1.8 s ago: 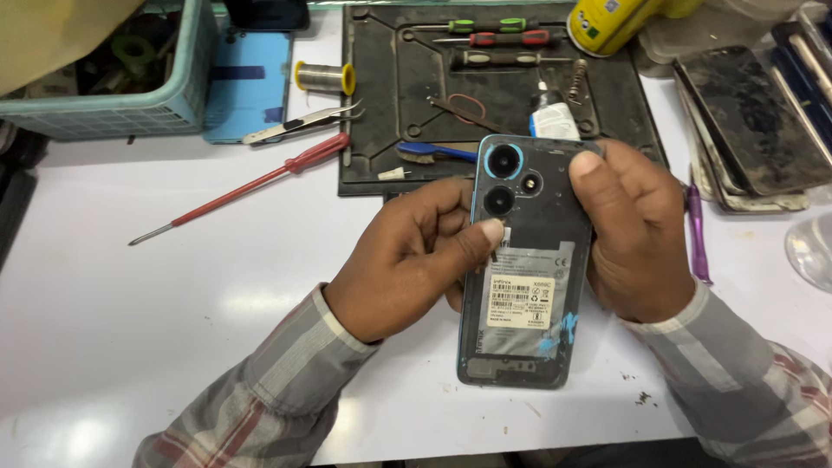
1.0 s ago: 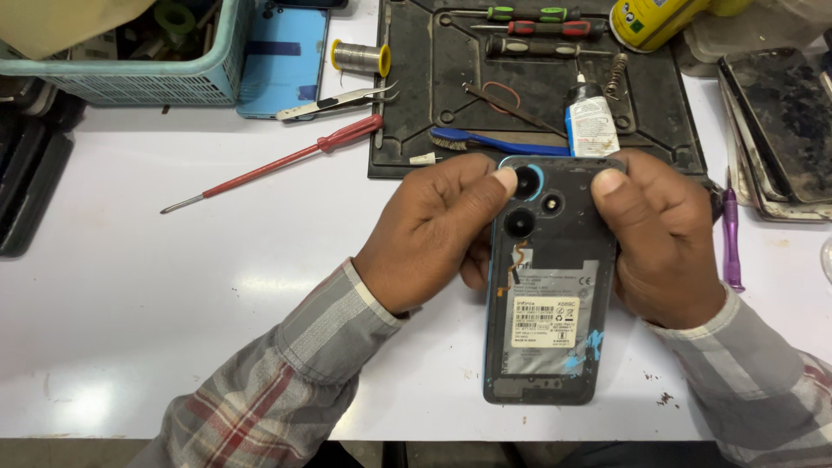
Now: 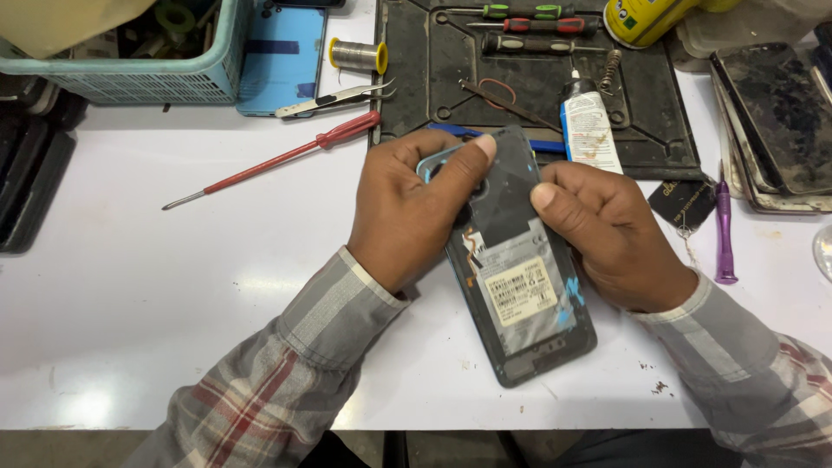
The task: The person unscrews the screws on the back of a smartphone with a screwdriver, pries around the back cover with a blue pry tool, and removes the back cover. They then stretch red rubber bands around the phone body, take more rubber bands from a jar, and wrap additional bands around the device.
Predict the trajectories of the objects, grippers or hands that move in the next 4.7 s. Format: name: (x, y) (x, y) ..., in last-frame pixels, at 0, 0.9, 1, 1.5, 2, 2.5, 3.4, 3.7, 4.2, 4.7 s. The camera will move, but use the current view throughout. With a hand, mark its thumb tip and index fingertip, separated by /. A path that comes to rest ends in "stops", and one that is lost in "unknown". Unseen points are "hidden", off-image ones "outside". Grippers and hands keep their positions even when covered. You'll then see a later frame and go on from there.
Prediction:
dark smartphone with white battery label: (510, 257) (484, 280) (482, 283) (476, 289) (474, 292) (463, 291) stops
orange and black screwdriver: (485, 184) (485, 184) (485, 184) (485, 184) (485, 184) (485, 184) (485, 184) (482, 183) (602, 205) (537, 226)
left hand: (487, 151)/(486, 183) (435, 253)/(422, 221) (438, 257)/(413, 230) (434, 263)/(411, 221) (431, 267)/(395, 231) (424, 264)/(414, 229) (445, 263)/(418, 229) (435, 264)/(411, 233) (436, 263)/(411, 239) (445, 258)/(445, 238)
right hand: (543, 194)/(516, 217) (521, 254)/(504, 257) (521, 256)/(510, 248) (513, 261)/(506, 246) (509, 267)/(507, 249) (536, 283)/(471, 258) (538, 270)/(504, 237) (496, 201)/(496, 173) (640, 220)/(649, 191) (536, 222)/(549, 200)

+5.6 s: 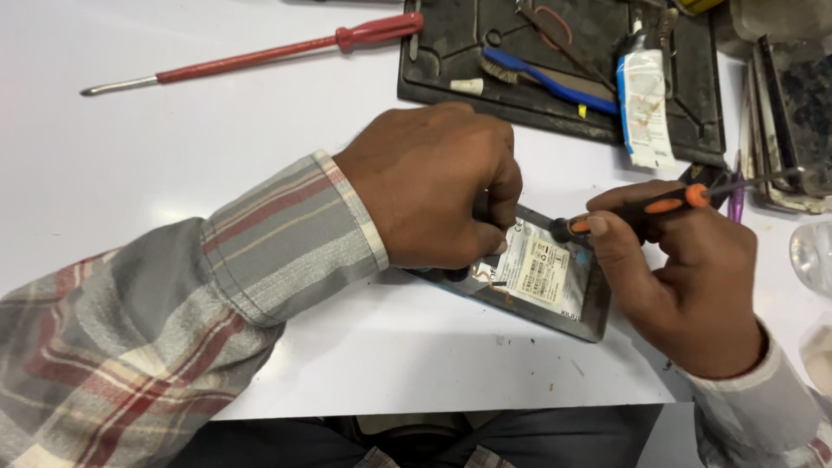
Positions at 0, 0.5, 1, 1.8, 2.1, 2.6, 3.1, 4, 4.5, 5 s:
orange and black screwdriver: (657, 204) (673, 202) (676, 207) (714, 227) (733, 253) (722, 286) (713, 338) (673, 344) (644, 328) (600, 301)
left hand: (484, 235)/(490, 218) (491, 244)/(507, 213) (504, 328)/(502, 229) (503, 315)/(502, 224) (505, 312)/(510, 218) (495, 313)/(498, 224) (494, 314)/(505, 217) (502, 317)/(505, 220) (431, 288)/(479, 188) (409, 288)/(472, 186)
right hand: (594, 214)/(596, 209) (601, 218)/(602, 211) (605, 227)/(608, 217) (640, 239)/(644, 228) (648, 253)/(649, 249) (643, 288)/(644, 278) (631, 333)/(632, 324) (592, 336)/(588, 320) (562, 327)/(560, 317) (522, 306)/(524, 302)

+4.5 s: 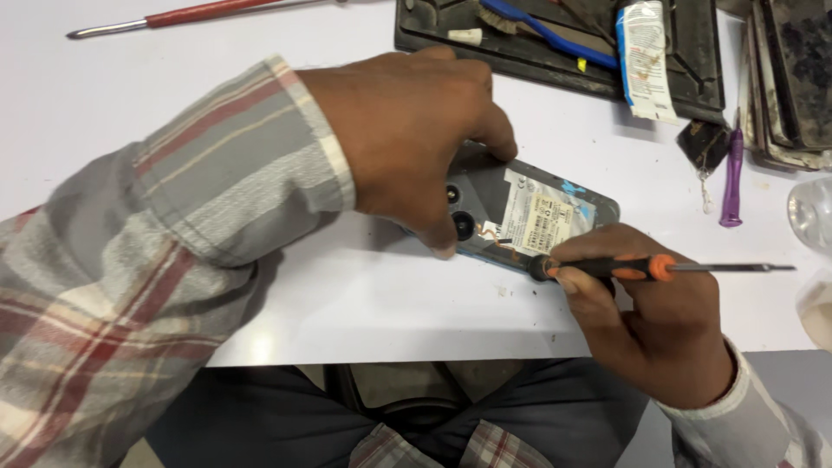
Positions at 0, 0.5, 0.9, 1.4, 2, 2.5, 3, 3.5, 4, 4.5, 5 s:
dark smartphone with white battery label: (517, 213) (505, 212) (504, 209) (507, 208) (500, 209) (498, 206) (498, 207) (498, 207) (502, 208) stops
orange and black screwdriver: (646, 268) (603, 242) (579, 235) (541, 195) (504, 154) (505, 97) (572, 171) (536, 192) (582, 203) (595, 210) (625, 220)
left hand: (432, 242)/(478, 142) (411, 240)/(472, 138) (406, 239)/(466, 149) (404, 232)/(462, 144) (390, 215)/(464, 135) (403, 139)/(441, 127) (388, 124)/(385, 126) (402, 179)/(377, 141) (414, 180)/(415, 129) (448, 178)/(420, 140) (452, 176)/(429, 141)
right hand: (564, 273)/(562, 264) (524, 253)/(526, 250) (506, 249)/(508, 240) (467, 239)/(476, 223) (439, 214)/(440, 202) (442, 152)/(437, 148) (489, 161)/(494, 128) (474, 177)/(475, 147) (516, 183)/(516, 161) (530, 187)/(535, 168) (556, 189)/(564, 175)

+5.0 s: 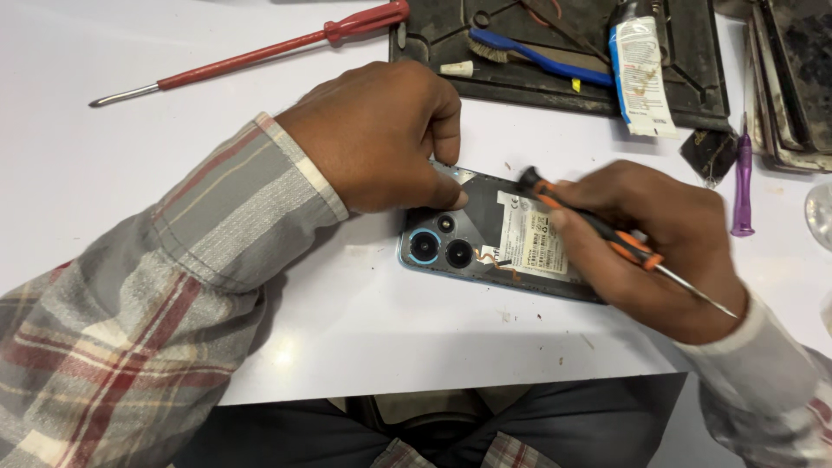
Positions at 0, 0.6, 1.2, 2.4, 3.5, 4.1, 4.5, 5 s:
orange and black screwdriver: (625, 243) (663, 259) (676, 268) (712, 298) (714, 355) (690, 386) (695, 391) (679, 385)
left hand: (451, 207)/(427, 174) (455, 204)/(424, 171) (452, 205)/(424, 166) (528, 312)/(528, 220) (514, 301)/(519, 220) (512, 303)/(511, 224) (510, 302)/(512, 226) (495, 269)/(515, 221)
right hand: (555, 214)/(562, 200) (593, 230)/(596, 209) (613, 239)/(616, 216) (656, 270)/(662, 246) (649, 315)/(656, 293) (614, 342)/(633, 322) (616, 342)/(624, 321) (598, 340)/(613, 312)

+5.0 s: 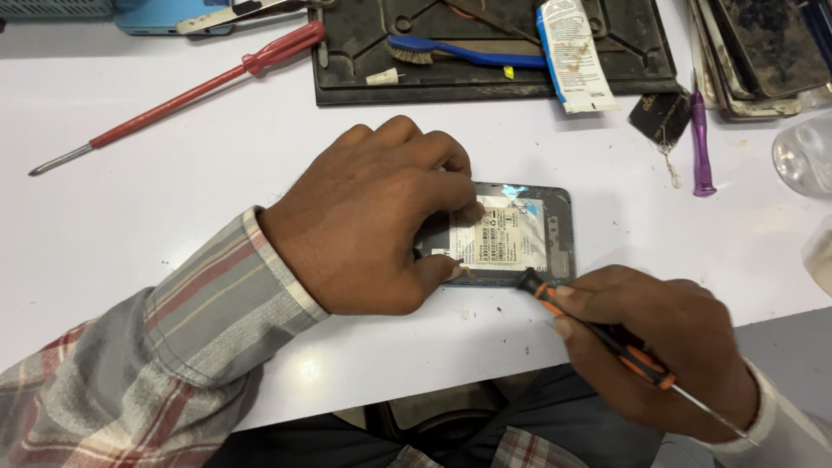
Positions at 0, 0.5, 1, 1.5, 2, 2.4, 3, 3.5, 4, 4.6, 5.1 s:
orange and black screwdriver: (637, 360) (591, 333) (593, 332) (561, 333) (536, 327) (633, 339) (632, 339) (598, 335) (597, 304) (646, 299) (700, 183)
left hand: (443, 270)/(458, 219) (438, 273)/(462, 224) (432, 258)/(468, 219) (432, 250)/(467, 218) (435, 251)/(458, 215) (435, 251)/(457, 213) (436, 250)/(457, 216) (435, 250)/(459, 215) (434, 251)/(459, 215) (434, 251)/(461, 210) (431, 247)/(456, 193)
right hand: (558, 325)/(564, 296) (522, 319)/(519, 297) (523, 320)/(520, 303) (491, 323)/(488, 305) (467, 320)/(469, 308) (559, 326)/(548, 296) (546, 324)/(538, 292) (526, 323)/(521, 300) (533, 294)/(526, 261) (571, 276)/(572, 256) (624, 183)/(616, 145)

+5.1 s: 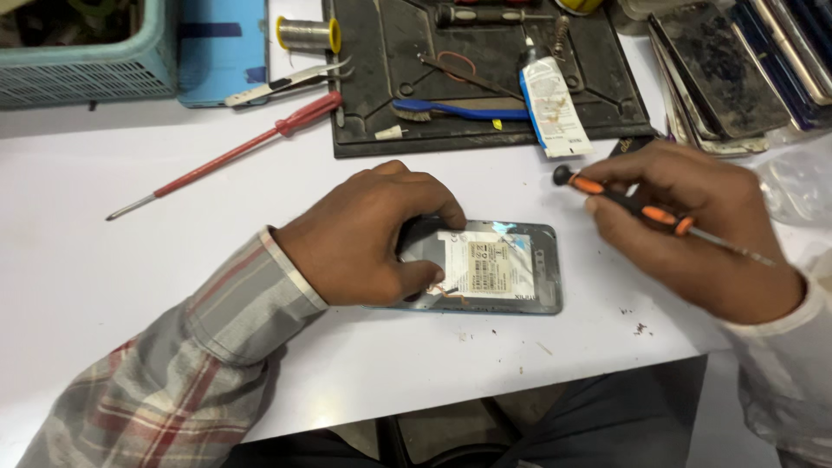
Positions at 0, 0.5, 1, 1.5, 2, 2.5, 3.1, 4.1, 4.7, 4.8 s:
orange and black screwdriver: (659, 216) (482, 163) (468, 165) stops
blue toothbrush: (467, 112) (467, 112) (467, 112) (467, 112) (467, 102) (589, 234) (567, 308) (524, 309) (505, 267) (504, 283)
left hand: (430, 275)/(451, 228) (439, 276)/(447, 223) (434, 245)/(418, 229) (429, 242)/(416, 229) (422, 244)/(417, 228) (419, 248)/(421, 218) (422, 265)/(420, 226) (425, 259)/(418, 226) (409, 240)/(398, 213) (404, 234)/(398, 216)
right hand: (596, 217)/(587, 184) (486, 181)/(495, 157) (487, 61)/(490, 49) (462, 66)/(463, 55) (428, 115)/(430, 93) (552, 260)/(518, 223) (526, 320)/(489, 304) (490, 321)/(452, 306) (473, 281)/(432, 261) (472, 290)/(429, 271)

